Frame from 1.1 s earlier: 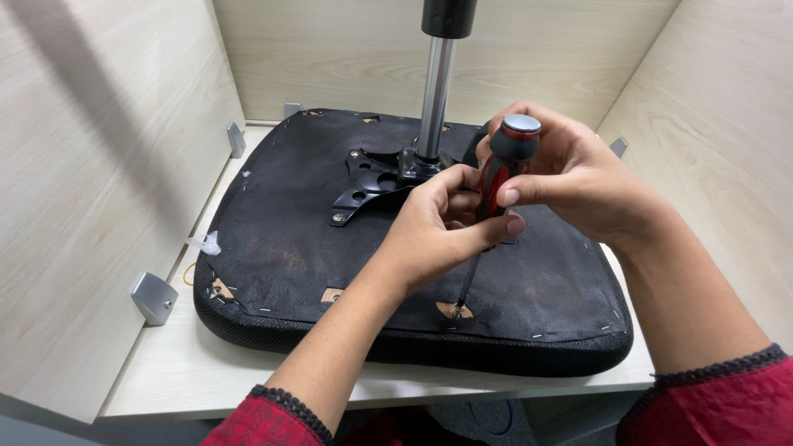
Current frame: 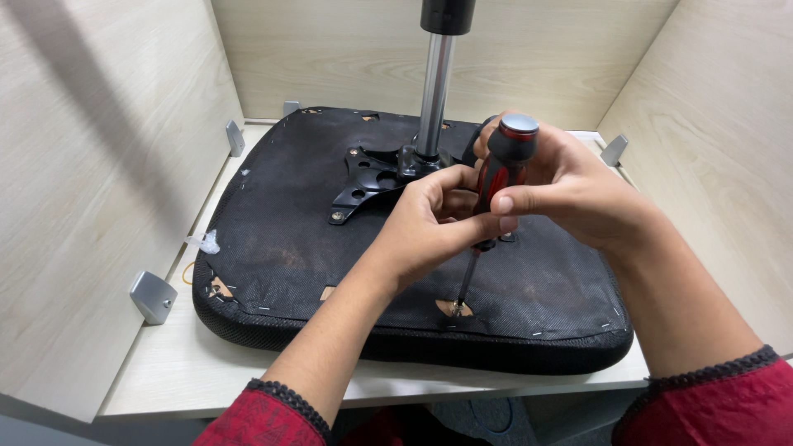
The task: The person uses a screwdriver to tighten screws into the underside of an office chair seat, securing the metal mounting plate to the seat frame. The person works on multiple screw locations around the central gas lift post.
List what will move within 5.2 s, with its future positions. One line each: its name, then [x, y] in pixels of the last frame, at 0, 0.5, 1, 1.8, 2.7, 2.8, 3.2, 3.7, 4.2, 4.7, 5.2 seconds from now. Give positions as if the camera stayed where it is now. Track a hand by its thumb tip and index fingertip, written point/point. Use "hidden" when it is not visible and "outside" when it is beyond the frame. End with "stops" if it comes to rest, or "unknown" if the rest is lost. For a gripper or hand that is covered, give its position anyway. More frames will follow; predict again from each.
left hand: [506, 223]/[501, 196] [487, 207]/[500, 190] [507, 232]/[503, 208] [513, 234]/[506, 198] [484, 214]/[489, 190] [488, 214]/[494, 190] [503, 225]/[500, 197] [482, 215]/[497, 196] [487, 225]/[499, 199] [483, 223]/[495, 197] [501, 235]/[487, 205]
right hand: [494, 206]/[478, 158] [521, 187]/[491, 153] [513, 202]/[484, 146] [510, 201]/[502, 155] [508, 195]/[502, 155] [502, 197]/[509, 157] [488, 195]/[497, 153] [513, 186]/[492, 146] [488, 191]/[486, 140] [510, 182]/[476, 141] [486, 204]/[500, 156]

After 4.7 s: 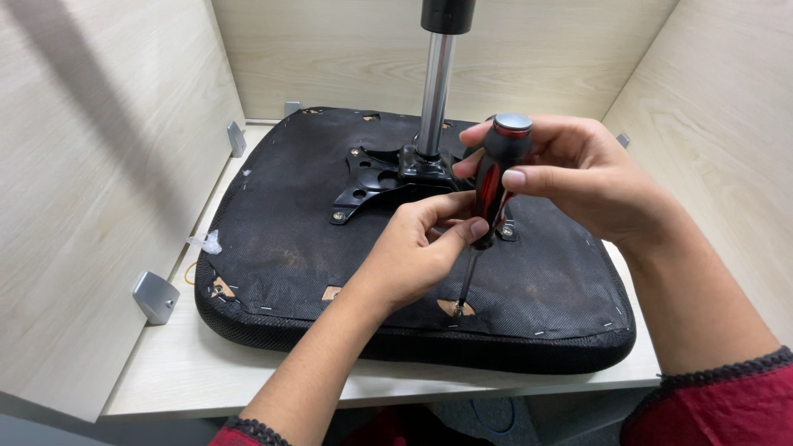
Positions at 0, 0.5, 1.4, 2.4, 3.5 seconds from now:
left hand: [483, 224]/[495, 198] [502, 236]/[487, 206] [491, 240]/[484, 204] [482, 214]/[487, 196] [485, 230]/[492, 199]
right hand: [510, 183]/[476, 142] [487, 205]/[500, 157] [486, 205]/[495, 156] [501, 185]/[479, 150] [508, 212]/[481, 173]

